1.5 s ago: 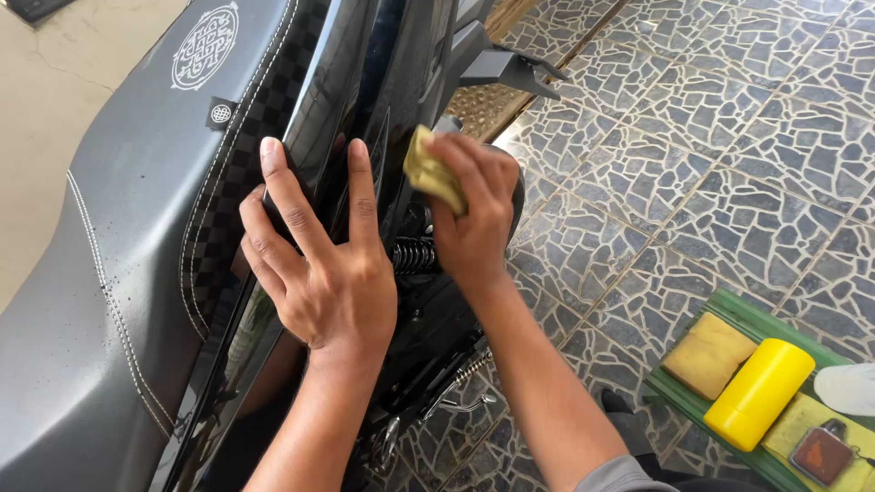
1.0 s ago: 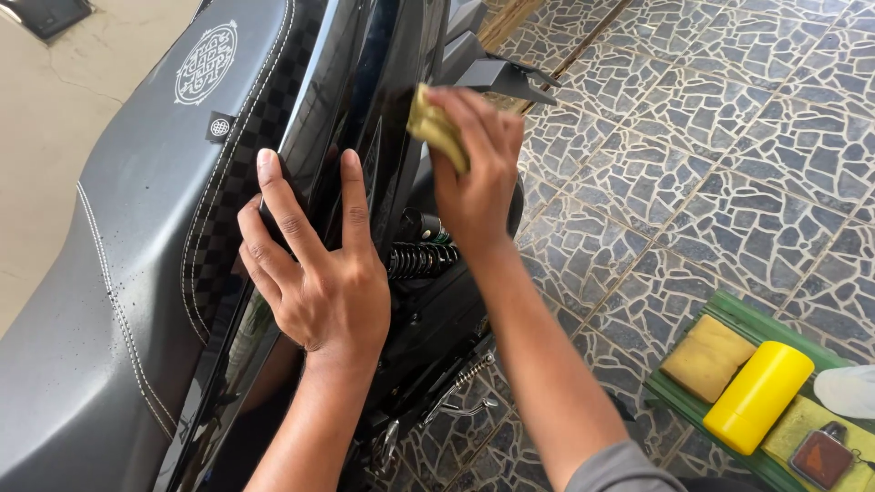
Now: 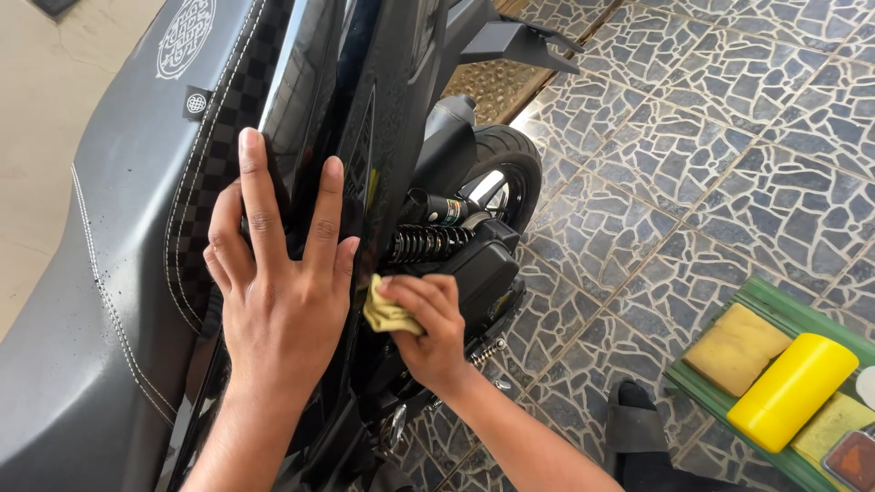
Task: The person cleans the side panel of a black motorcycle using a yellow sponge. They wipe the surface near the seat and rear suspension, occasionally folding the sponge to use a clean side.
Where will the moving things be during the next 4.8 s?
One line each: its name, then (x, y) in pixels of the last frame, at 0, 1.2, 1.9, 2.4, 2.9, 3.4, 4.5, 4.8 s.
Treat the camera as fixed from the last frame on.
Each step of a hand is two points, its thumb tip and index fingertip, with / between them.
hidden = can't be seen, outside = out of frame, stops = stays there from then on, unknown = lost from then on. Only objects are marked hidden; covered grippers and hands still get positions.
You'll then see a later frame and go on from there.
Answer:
folded yellow sponge cloth: (388, 309) (437, 155) (442, 140) (416, 295) (396, 293) (455, 126) (466, 71) (454, 83)
left hand: (347, 227)/(332, 166) (363, 225)/(335, 158) (358, 233)/(341, 167) (358, 232)/(340, 165) (362, 228)/(340, 163) (380, 224)/(351, 158) (368, 228)/(345, 163) (371, 224)/(347, 159)
right hand: (385, 306)/(384, 289) (441, 127)/(448, 138) (443, 116)/(452, 134) (416, 281)/(425, 282) (396, 285)/(405, 296) (459, 109)/(461, 118) (471, 43)/(471, 59) (454, 57)/(459, 74)

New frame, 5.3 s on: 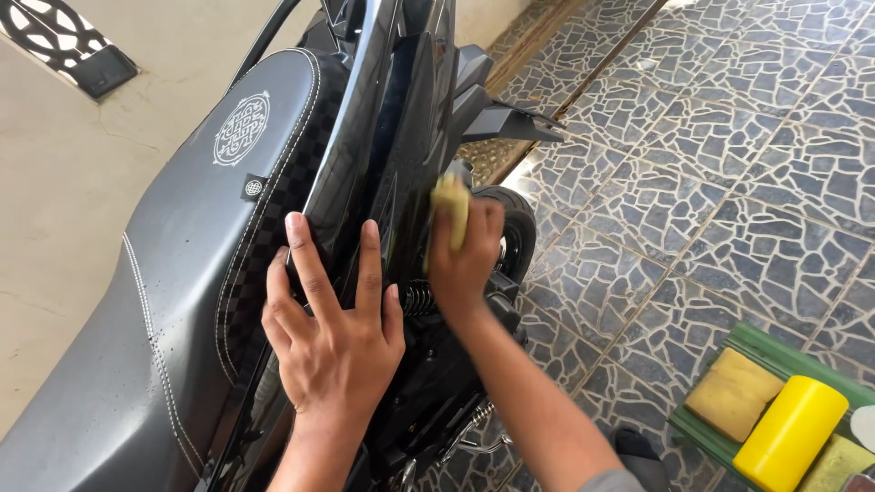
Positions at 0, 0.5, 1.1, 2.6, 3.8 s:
folded yellow sponge cloth: (448, 216) (457, 167) (470, 141) (453, 158) (472, 368)
left hand: (387, 279)/(368, 224) (373, 274)/(364, 222) (370, 275)/(361, 223) (364, 274)/(353, 219) (308, 433)/(283, 394)
right hand: (450, 207)/(455, 188) (454, 171)/(466, 143) (467, 147)/(469, 141) (443, 159)/(454, 138) (499, 354)/(460, 345)

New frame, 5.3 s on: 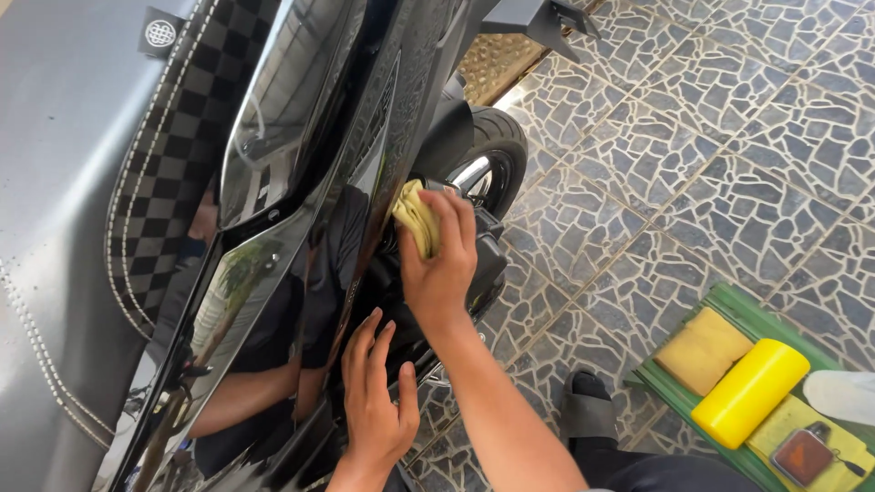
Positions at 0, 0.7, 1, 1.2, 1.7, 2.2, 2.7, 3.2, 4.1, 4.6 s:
folded yellow sponge cloth: (417, 219) (414, 221) (439, 237) (424, 211) (455, 231) (419, 211) (428, 189) (419, 173) (462, 222) (358, 308)
left hand: (404, 362)/(391, 322) (408, 352)/(396, 316) (409, 351)/(401, 315) (410, 354)/(400, 317) (412, 351)/(403, 317) (410, 352)/(404, 318) (417, 353)/(413, 321) (420, 354)/(417, 321) (413, 348)/(410, 317) (371, 361)/(345, 322)
right hand: (410, 221)/(421, 196) (415, 233)/(411, 202) (425, 243)/(442, 204) (423, 215)/(426, 177) (445, 234)/(455, 200) (408, 208)/(420, 180) (414, 194)/(413, 169) (410, 176)/(399, 164) (453, 225)/(453, 197) (359, 312)/(356, 288)

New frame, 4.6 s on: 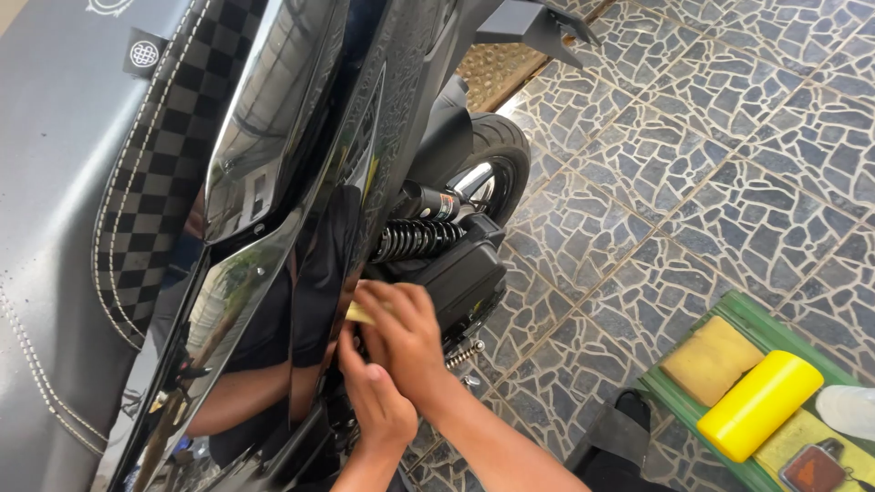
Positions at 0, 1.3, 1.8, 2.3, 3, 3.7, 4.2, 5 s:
folded yellow sponge cloth: (360, 314) (399, 243) (500, 248) (420, 322) (450, 268) (396, 334) (457, 265) (381, 336)
left hand: (372, 369)/(348, 327) (389, 362)/(383, 305) (377, 376)/(378, 315) (386, 406)/(368, 333) (402, 393)/(369, 332) (376, 376)/(359, 322) (375, 385)/(365, 319) (377, 383)/(364, 327)
right hand: (361, 318)/(358, 293) (401, 253)/(400, 217) (500, 245)/(505, 218) (402, 333)/(423, 292) (443, 271)/(458, 247) (384, 345)/(392, 311) (455, 279)/(473, 247) (367, 342)/(378, 314)

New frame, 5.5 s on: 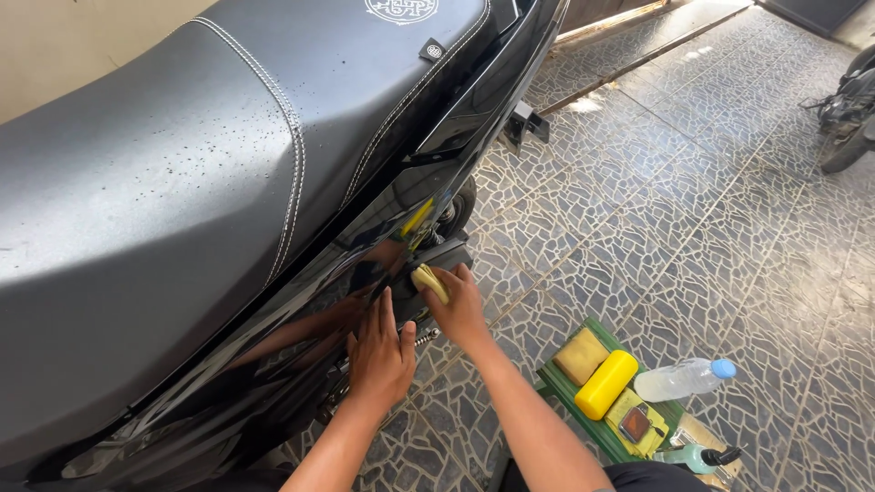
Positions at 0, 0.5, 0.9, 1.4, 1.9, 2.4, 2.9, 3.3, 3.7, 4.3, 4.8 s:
folded yellow sponge cloth: (429, 282) (429, 281) (427, 301) (485, 250) (479, 278) (455, 259) (495, 277) (463, 353) (443, 375) (481, 401) (468, 384)
left hand: (410, 320)/(387, 289) (412, 319)/(388, 289) (413, 319)/(389, 288) (414, 323)/(390, 288) (438, 322)/(420, 279) (438, 310)/(415, 272) (436, 330)/(433, 306) (447, 340)/(458, 320) (441, 344)/(452, 351) (483, 350)/(512, 362) (472, 358)/(465, 364)
right hand: (425, 288)/(425, 271) (425, 290)/(432, 268) (419, 311)/(423, 285) (484, 250)/(489, 239) (469, 279)/(482, 265) (448, 268)/(458, 251) (489, 276)/(493, 281) (469, 335)/(451, 325) (443, 384)/(442, 344) (474, 421)/(449, 430) (465, 419)/(469, 403)

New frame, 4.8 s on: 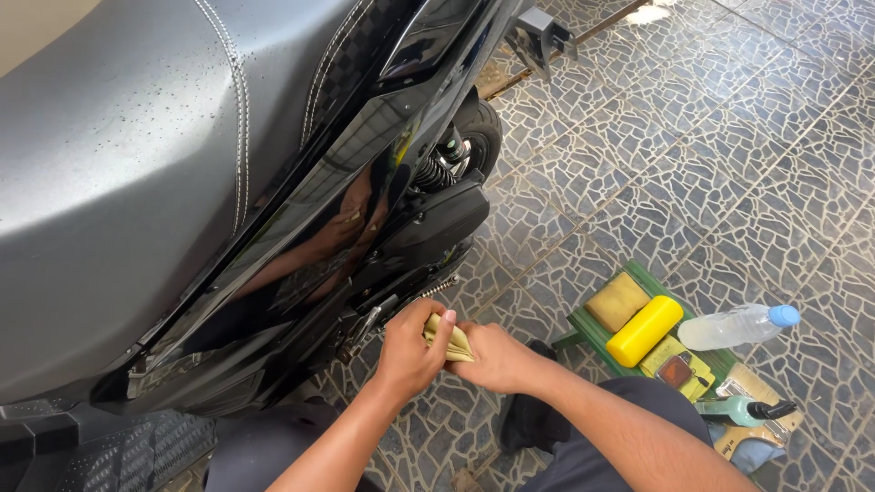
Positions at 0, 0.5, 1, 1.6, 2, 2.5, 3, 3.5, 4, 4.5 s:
folded yellow sponge cloth: (450, 340) (461, 359) (452, 330) (438, 317) (414, 309) (415, 249) (386, 271) (400, 254) (381, 259) (371, 262)
left hand: (452, 315)/(448, 319) (451, 309)/(427, 341) (434, 293)/(435, 281) (429, 296)/(430, 306) (407, 274)/(415, 289) (387, 280)/(385, 261) (390, 316)/(388, 313) (384, 311)/(369, 270) (392, 314)/(378, 275) (394, 311)/(373, 273)
right hand: (444, 374)/(454, 359) (440, 369)/(430, 350) (433, 338)/(437, 325) (426, 331)/(435, 290) (416, 327)/(412, 287) (418, 262)/(422, 227) (392, 287)/(386, 255) (403, 270)/(402, 238) (388, 276)/(381, 244) (372, 279)/(371, 248)

